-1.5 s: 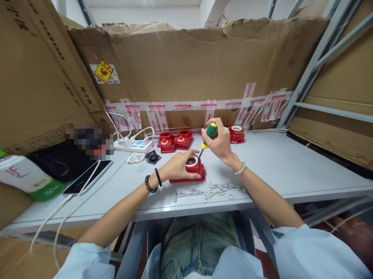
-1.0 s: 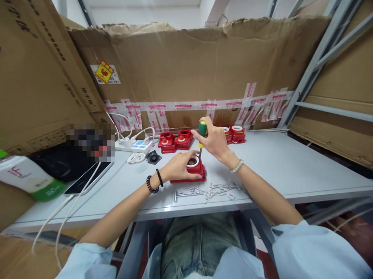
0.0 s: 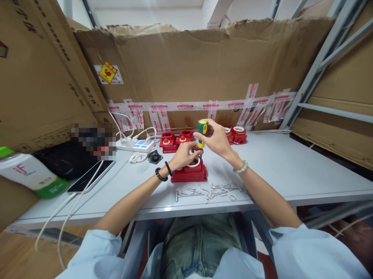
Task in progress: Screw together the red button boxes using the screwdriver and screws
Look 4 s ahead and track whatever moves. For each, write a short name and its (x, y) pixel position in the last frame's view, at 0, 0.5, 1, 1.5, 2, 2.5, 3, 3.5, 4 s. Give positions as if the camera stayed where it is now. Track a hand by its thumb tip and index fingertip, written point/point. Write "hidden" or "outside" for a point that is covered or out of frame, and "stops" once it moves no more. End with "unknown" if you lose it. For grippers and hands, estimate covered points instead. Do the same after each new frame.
left hand: (205, 151)/(200, 154) (208, 152)/(201, 154) (207, 152)/(199, 152) (206, 152)/(201, 151) (207, 152)/(202, 153) (207, 152)/(200, 148) (209, 153)/(203, 151) (207, 151)/(200, 151) (202, 176)/(199, 159)
right hand: (195, 134)/(198, 125) (196, 134)/(198, 125) (194, 135)/(197, 127) (196, 135)/(200, 131) (196, 135)/(200, 130) (196, 136)/(200, 133) (196, 135)/(199, 129) (195, 135)/(198, 133) (196, 136)/(201, 133)

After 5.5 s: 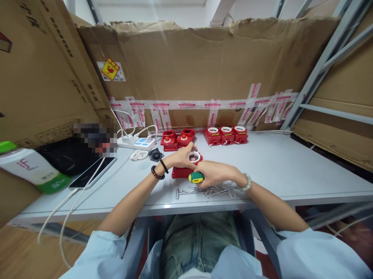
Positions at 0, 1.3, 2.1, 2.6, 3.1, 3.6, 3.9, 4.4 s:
green and yellow screwdriver: (196, 177) (217, 139) (199, 141) (191, 143) stops
red button box lid: (189, 164) (189, 161) (201, 164) stops
red button box base: (183, 174) (190, 172) (204, 172) stops
white plastic ring: (194, 157) (192, 157) hidden hidden (207, 158) (207, 157) (207, 157) hidden
left hand: (197, 169)/(196, 152) (181, 173)/(184, 157) (199, 172)/(196, 159) (199, 173)/(195, 162) (199, 172)/(196, 159) (198, 168)/(199, 154) (197, 160)/(197, 163) (198, 163)/(195, 162)
right hand: (201, 186)/(204, 179) (205, 133)/(208, 134) (192, 131)/(195, 133) (181, 136)/(188, 135) unknown

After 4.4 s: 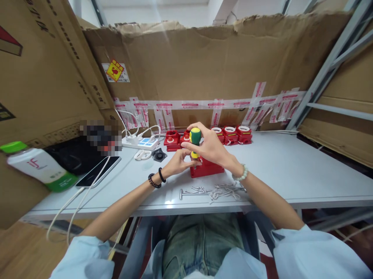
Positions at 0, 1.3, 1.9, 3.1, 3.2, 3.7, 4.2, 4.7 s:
green and yellow screwdriver: (195, 141) (197, 140) (196, 139) (199, 137) (198, 137) (199, 134) (210, 128) (208, 130)
left hand: (202, 164)/(198, 163) (201, 165)/(198, 161) (201, 163)/(196, 162) (197, 167)/(196, 167) (198, 167)/(195, 168) (197, 165)/(192, 167) (197, 188)/(195, 189) (192, 171)/(192, 155)
right hand: (184, 142)/(188, 133) (188, 143)/(190, 135) (187, 144)/(195, 141) (189, 140)/(196, 139) (188, 141)/(196, 138) (189, 140)/(195, 134) (199, 130)/(205, 123) (198, 133)/(205, 116)

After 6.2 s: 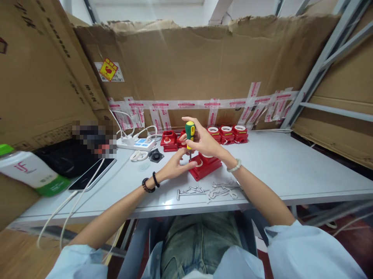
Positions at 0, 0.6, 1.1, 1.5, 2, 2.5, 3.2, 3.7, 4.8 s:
green and yellow screwdriver: (190, 134) (190, 134) (193, 135) (189, 133) (192, 133) (194, 134) (215, 130) (215, 134) (210, 144)
red button box lid: (203, 162) (203, 162) (203, 162) (203, 162) (203, 162) (203, 162) (203, 162) (203, 162) (199, 154)
left hand: (196, 164)/(194, 155) (194, 155)/(193, 154) (195, 155)/(194, 154) (195, 155)/(193, 153) (196, 153)/(191, 154) (191, 159)/(189, 160) (190, 185)/(192, 186) (196, 175)/(197, 169) (197, 164)/(197, 141)
right hand: (187, 142)/(181, 120) (184, 139)/(185, 130) (183, 138)/(186, 129) (183, 138)/(188, 136) (184, 138)/(186, 134) (184, 138)/(188, 135) (207, 131)/(210, 133) (206, 136)/(213, 140) (203, 158)/(203, 150)

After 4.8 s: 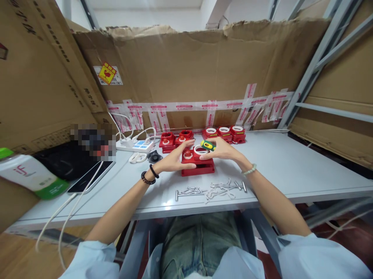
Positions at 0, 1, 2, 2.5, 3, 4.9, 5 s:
green and yellow screwdriver: (208, 145) (221, 131) (219, 132) (219, 133) (209, 140) (204, 154) (203, 153)
red button box lid: (195, 154) (204, 135) (203, 137) (203, 137) (194, 144) (193, 148) (193, 147)
white plastic ring: (200, 150) (211, 131) (209, 132) (209, 133) (200, 141) (185, 148) (185, 145)
left hand: (195, 165)/(195, 142) (167, 149)/(165, 147) (152, 158)/(150, 155) (148, 163)/(145, 157) (186, 153)/(185, 137) (188, 135)/(183, 153) (186, 135)/(181, 156)
right hand: (201, 159)/(201, 150) (207, 136)/(212, 135) (205, 138)/(210, 134) (204, 138)/(209, 133) (198, 149)/(201, 138) (198, 159)/(193, 137) (200, 157)/(194, 136)

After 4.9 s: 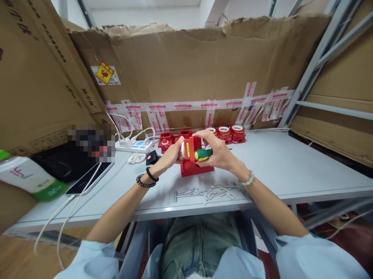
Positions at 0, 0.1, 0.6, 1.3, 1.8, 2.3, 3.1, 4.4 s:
green and yellow screwdriver: (203, 154) (202, 153) (207, 149) (209, 146) (206, 150) (207, 146) (206, 146) (223, 129)
red button box lid: (191, 148) (191, 147) (195, 141) (197, 139) (194, 143) (197, 137) (198, 137) (194, 160)
white plastic ring: (184, 148) (183, 146) (187, 140) (189, 142) (184, 147) (179, 146) (133, 157) hidden
left hand: (187, 135)/(181, 153) (185, 135)/(180, 156) (187, 144)/(189, 136) (191, 150)/(181, 143) (184, 138)/(188, 140) (180, 137)/(176, 133) (137, 159)/(133, 157) (194, 171)/(196, 151)
right hand: (197, 159)/(191, 137) (199, 157)/(193, 136) (195, 155)/(200, 130) (196, 154)/(202, 128) (194, 158)/(198, 132) (195, 151)/(203, 126) (196, 150)/(202, 127) (210, 130)/(216, 129)

